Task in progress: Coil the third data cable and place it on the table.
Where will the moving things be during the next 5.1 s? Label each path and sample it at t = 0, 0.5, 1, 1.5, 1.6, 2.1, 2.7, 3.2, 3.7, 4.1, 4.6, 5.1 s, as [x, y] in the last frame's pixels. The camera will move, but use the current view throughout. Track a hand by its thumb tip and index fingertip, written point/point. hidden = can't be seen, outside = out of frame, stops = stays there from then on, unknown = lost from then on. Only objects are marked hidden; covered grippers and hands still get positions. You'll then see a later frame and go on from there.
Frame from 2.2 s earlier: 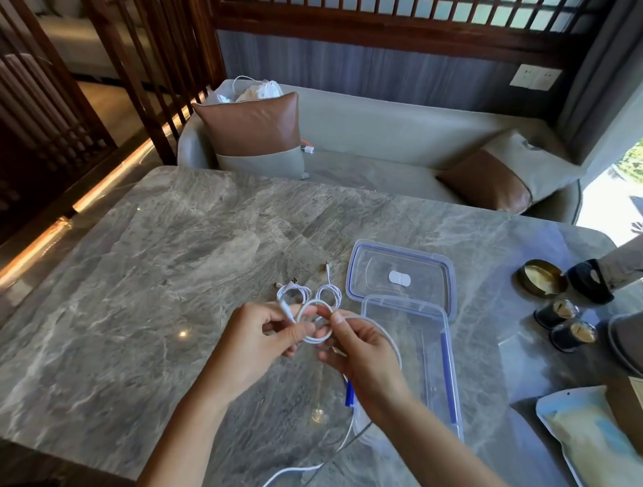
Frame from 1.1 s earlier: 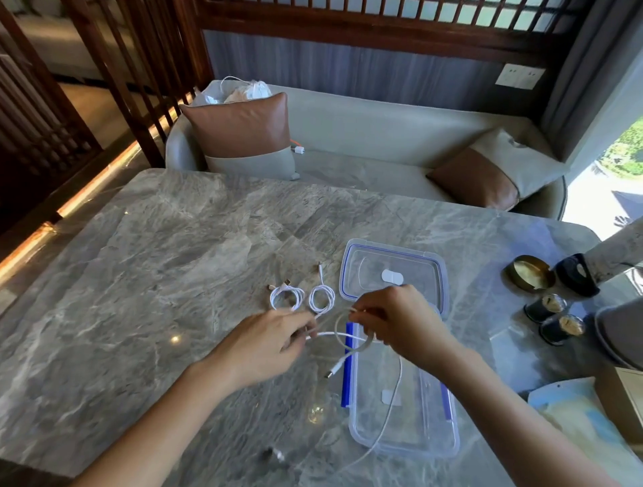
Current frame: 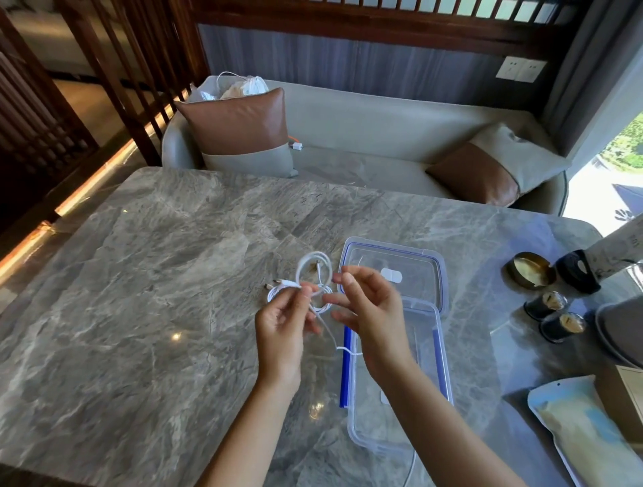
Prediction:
white data cable: [314, 273] [311, 286] [314, 345] [330, 371] [344, 346] [332, 287] [295, 281] [312, 294] [323, 313] [344, 336] [319, 295] [274, 285]
left hand: [309, 285]/[322, 288] [308, 299]/[322, 308] [311, 350]/[317, 357] [339, 306]/[354, 307] [329, 305]/[343, 313] [310, 291]/[334, 287] [279, 279]/[290, 288] [299, 287]/[313, 310] [282, 279]/[296, 265] [322, 309]/[322, 332] [310, 299]/[325, 296] [258, 274]/[271, 287]
right hand: [344, 274]/[336, 280] [353, 304]/[336, 300] [322, 328]/[314, 345] [329, 349]/[330, 367] [346, 329]/[346, 343] [341, 279]/[331, 287] [326, 293]/[314, 348] [332, 294]/[312, 301] [329, 301]/[325, 321] [343, 323]/[345, 330] [328, 287]/[323, 298] [302, 318]/[278, 360]

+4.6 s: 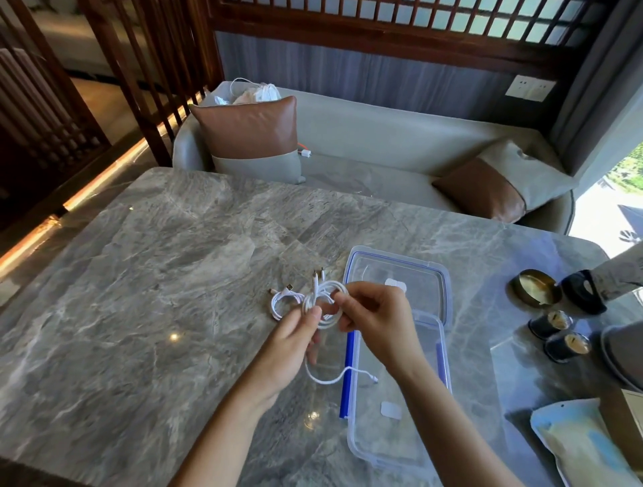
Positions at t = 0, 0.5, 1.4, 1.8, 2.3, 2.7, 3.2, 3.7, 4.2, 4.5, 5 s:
white data cable: [327, 303] [284, 291] [332, 353] [327, 313] [317, 304] [328, 342] [317, 344] [303, 340] [320, 333] [334, 351] [319, 343]
left hand: [318, 306]/[333, 304] [267, 279]/[280, 293] [337, 347]/[334, 293] [319, 311]/[335, 319] [301, 300]/[316, 317] [318, 323]/[340, 323] [305, 328]/[325, 331] [296, 331]/[307, 331] [316, 327]/[327, 326] [334, 351]/[346, 339] [313, 337]/[323, 334]
right hand: [336, 295]/[330, 306] [309, 325]/[283, 366] [341, 331]/[337, 351] [343, 300]/[344, 320] [311, 374]/[317, 380] [328, 334]/[323, 325] [323, 347]/[321, 342] [362, 334]/[359, 330] [327, 344]/[331, 326] [335, 348]/[330, 339] [341, 332]/[332, 330]

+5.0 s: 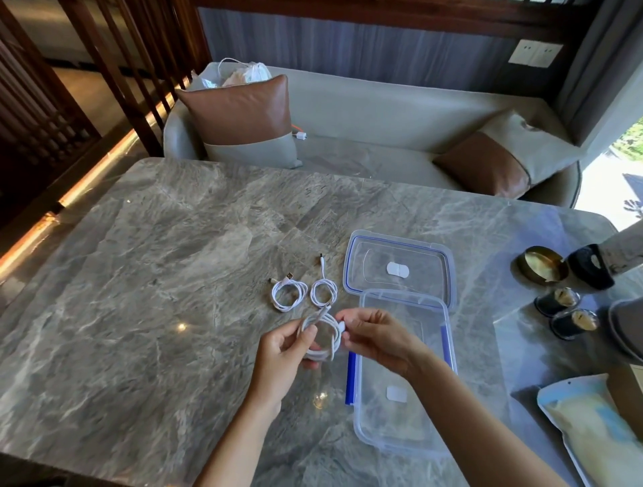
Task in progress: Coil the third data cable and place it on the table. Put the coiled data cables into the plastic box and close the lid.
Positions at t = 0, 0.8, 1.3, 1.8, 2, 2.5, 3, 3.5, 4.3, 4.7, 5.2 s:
white data cable: [320, 335] [300, 334] [301, 338] [304, 329] [304, 329] [304, 329] [304, 329] [304, 329] [296, 339] [341, 295] [398, 384]
coiled white cable with orange-tipped plugs: [288, 293] [288, 293] [288, 293] [287, 292] [286, 290] [349, 260] [390, 331] [390, 330] [379, 327] stops
small coiled white cable: [323, 292] [323, 292] [323, 292] [319, 297] [319, 294] [409, 255] [415, 349] [408, 361] stops
left hand: [314, 328]/[324, 325] [296, 334]/[292, 332] [298, 336]/[294, 336] [282, 296]/[279, 294] [277, 291]/[276, 292] [346, 250]/[346, 251] [386, 315]/[388, 313] [394, 324]/[393, 318] [289, 340]/[290, 342] [332, 293]/[328, 294] [384, 363]/[377, 358]
right hand: [342, 321]/[333, 320] [334, 331]/[326, 335] [331, 315]/[321, 310] [330, 286]/[325, 278] [327, 279]/[323, 279] [417, 237]/[413, 236] [424, 333]/[416, 331] [423, 338]/[413, 333] [304, 331]/[307, 323] [353, 276]/[356, 274] [415, 370]/[424, 367]

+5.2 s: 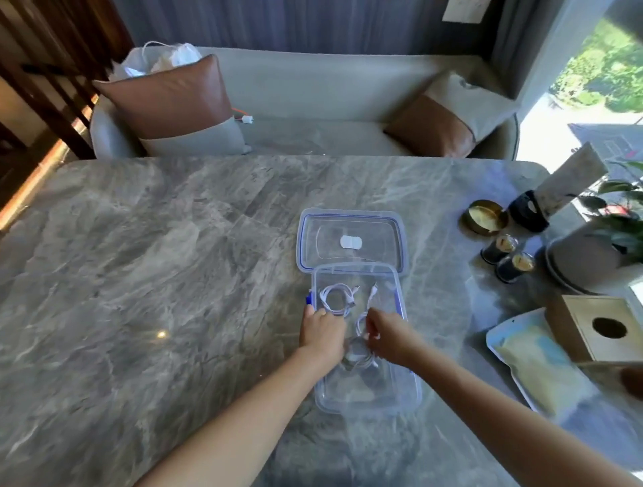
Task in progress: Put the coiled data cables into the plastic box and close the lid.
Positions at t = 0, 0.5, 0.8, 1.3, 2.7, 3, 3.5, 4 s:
clear plastic lid with blue seal: [352, 242] [352, 242] [352, 242] [348, 230] [362, 339] [361, 336] [363, 327] [362, 327]
left hand: [341, 334]/[335, 330] [344, 290]/[339, 278] [314, 245]/[308, 255] [313, 243]/[301, 253] [320, 323]/[306, 308] [321, 321]/[307, 306] [323, 309]/[308, 295] [328, 308]/[295, 299]
right hand: [370, 335]/[375, 331] [383, 296]/[378, 299] [411, 251]/[412, 247] [393, 235]/[390, 223] [406, 332]/[407, 309] [406, 331]/[407, 308] [395, 319]/[400, 297] [395, 321]/[408, 304]

